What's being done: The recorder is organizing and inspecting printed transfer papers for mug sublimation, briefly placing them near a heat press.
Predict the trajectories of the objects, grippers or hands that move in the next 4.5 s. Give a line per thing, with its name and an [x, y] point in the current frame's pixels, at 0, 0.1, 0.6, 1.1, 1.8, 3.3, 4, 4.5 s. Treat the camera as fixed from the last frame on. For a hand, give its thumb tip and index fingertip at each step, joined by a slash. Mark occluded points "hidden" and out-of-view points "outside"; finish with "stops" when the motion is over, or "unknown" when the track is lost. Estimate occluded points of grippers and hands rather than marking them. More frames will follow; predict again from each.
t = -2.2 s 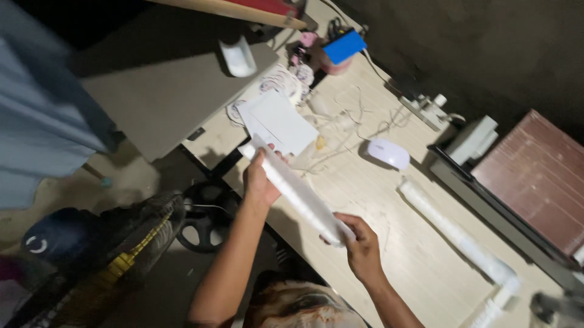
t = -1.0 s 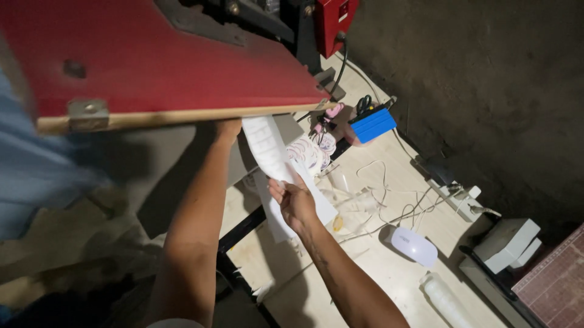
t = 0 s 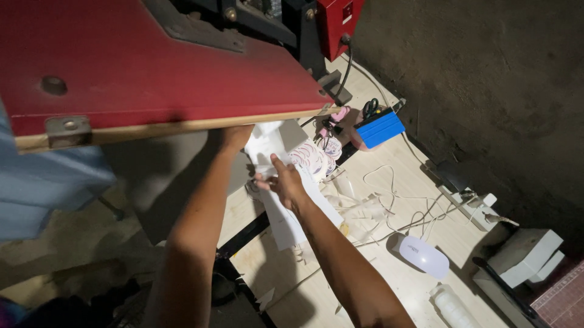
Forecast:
long white curled transfer paper stack: [266, 153] [265, 151] [262, 149] [259, 136] [261, 133] [267, 135] [269, 126] [269, 126]
long white curled transfer paper stack: [454, 310] [454, 310] [454, 310] [454, 310] [454, 310] [454, 310] [454, 310] outside
left hand: [256, 118]/[247, 104] [255, 121]/[248, 107] [256, 128]/[247, 115] [247, 135]/[236, 129] [264, 152]/[243, 138] [275, 138]/[246, 118] [351, 308]/[357, 289] outside
right hand: [275, 156]/[275, 162] [273, 151]/[270, 158] [274, 156]/[269, 157] [277, 159]/[276, 155] [273, 153]/[279, 139] [294, 195]/[289, 185] outside outside

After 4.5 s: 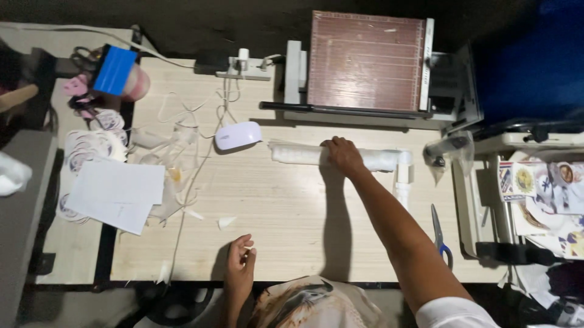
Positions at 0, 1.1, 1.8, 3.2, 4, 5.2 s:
long white curled transfer paper stack: [330, 157] [304, 187] [279, 195] [293, 197] [293, 205] [290, 219]
left hand: [255, 250]/[250, 236] [276, 154]/[283, 141] [305, 204]/[306, 174] [245, 202]/[239, 189] [253, 221]/[256, 189] [286, 215]/[289, 203]
right hand: [327, 157]/[325, 143] [314, 199]/[305, 187] [330, 187]/[308, 189] [350, 195]/[351, 184] [341, 207]/[334, 199] [323, 194]/[300, 189]

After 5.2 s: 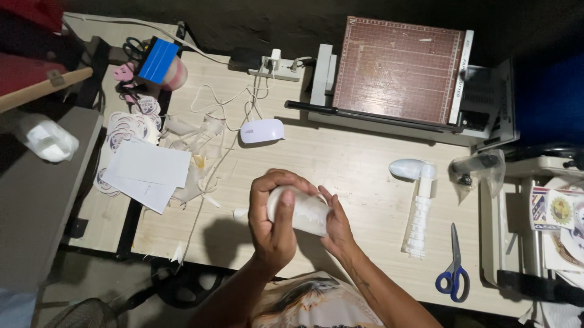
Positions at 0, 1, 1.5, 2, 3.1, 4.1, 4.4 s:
long white curled transfer paper stack: [299, 210] [275, 193] [282, 182] [294, 205] [282, 186] stops
left hand: [289, 196]/[294, 185] [266, 165]/[271, 145] [283, 178]/[286, 150] [270, 164]/[269, 152] [248, 158]/[251, 149] [253, 161]/[258, 151] [259, 163]/[262, 152]
right hand: [337, 194]/[316, 187] [326, 217]/[314, 184] [296, 239]/[310, 207] [333, 232]/[324, 218] [383, 221]/[373, 206] [352, 222]/[358, 206] [349, 220]/[363, 198]

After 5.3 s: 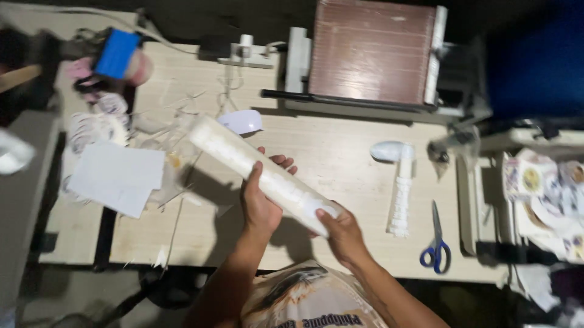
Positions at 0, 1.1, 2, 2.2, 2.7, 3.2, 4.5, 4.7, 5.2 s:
long white curled transfer paper stack: [265, 176] [322, 162] [303, 181] [306, 187] [306, 183] [259, 159] [210, 225] [191, 227] [70, 244]
narrow white transfer paper strip: [401, 191] [428, 176] [324, 193] [310, 198] [310, 189] hidden hidden hidden hidden
left hand: [259, 164]/[264, 150] [284, 175]/[288, 167] [283, 162]/[316, 164] [287, 162]/[322, 169] [297, 164]/[327, 175] [271, 151]/[275, 140] [180, 164]/[195, 152] [173, 170]/[192, 156] [192, 192]/[183, 183]
right hand: [317, 212]/[309, 207] [428, 196]/[433, 188] [311, 183]/[316, 184] [297, 167]/[309, 166] [315, 139]/[303, 110] [339, 180]/[307, 182] [312, 204]/[305, 204] [304, 198]/[300, 199] [220, 199]/[222, 189]

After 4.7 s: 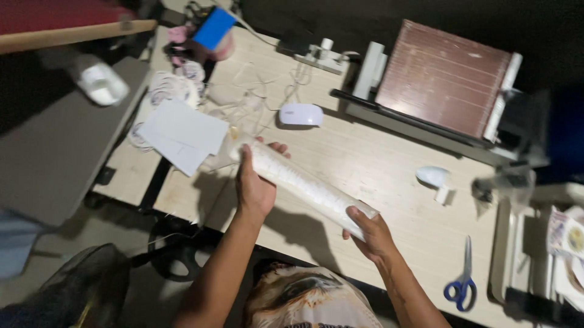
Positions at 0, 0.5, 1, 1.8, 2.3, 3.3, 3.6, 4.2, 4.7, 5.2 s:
long white curled transfer paper stack: [306, 187] [211, 172] [92, 132] [113, 124] stops
small curled printed transfer paper: [433, 176] [433, 176] [433, 176] [433, 176] [433, 176] [503, 197] [494, 212] [359, 190] [283, 178] [127, 130]
small white paper piece: [444, 195] [444, 195] [444, 195] [444, 195] [505, 213] [556, 226] [547, 230] [372, 201] [290, 181] [138, 130]
left hand: [242, 148]/[259, 141] [245, 174]/[236, 165] [150, 106]/[141, 104] [194, 164]/[196, 160] [395, 194]/[396, 191] [466, 196]/[472, 188] [448, 204]/[456, 203] [355, 194]/[348, 189] [298, 183]/[286, 177] [138, 135]/[125, 136]
right hand: [351, 208]/[343, 208] [271, 187]/[273, 179] [285, 203]/[282, 205] [481, 223]/[504, 225] [479, 213]/[482, 212] [503, 233]/[507, 231] [484, 226]/[498, 230] [374, 202]/[376, 199] [297, 184]/[302, 167] [275, 182]/[275, 169]

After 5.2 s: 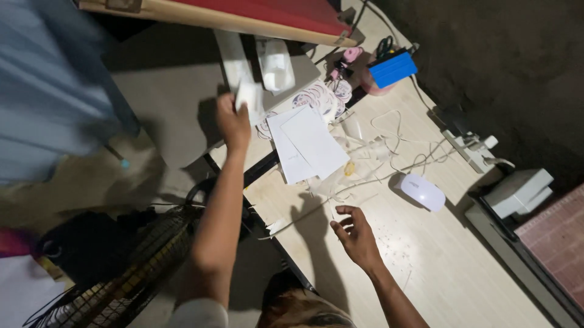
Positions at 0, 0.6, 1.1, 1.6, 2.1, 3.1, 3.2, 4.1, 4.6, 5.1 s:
small curled printed transfer paper: [245, 97] [239, 71] [243, 79] stops
white paper sheets: [306, 144] [306, 144] [298, 143] [296, 157] [311, 177] [341, 174] [329, 177] [319, 223] [360, 250] [364, 230]
clump of clear tape scraps: [354, 159] [354, 159] [354, 159] [354, 159] [354, 159] [354, 159] [354, 159] [354, 159] [345, 169] [352, 154]
left hand: [245, 103]/[236, 97] [245, 92]/[235, 83] [294, 146]/[261, 132] [279, 161]/[275, 153] [291, 178]/[291, 172] [338, 194]/[335, 189] [330, 192]/[334, 186] [315, 211]/[322, 220] [328, 190]/[341, 160] [318, 159]/[328, 155]
right hand: [333, 224]/[340, 210] [353, 240]/[353, 234] [355, 253]/[355, 247] [363, 210]/[366, 202] [336, 187]/[343, 188] [351, 179]/[367, 172] [342, 186]/[364, 171] [309, 235]/[321, 215] [361, 254]/[371, 247] [364, 235]/[374, 228]

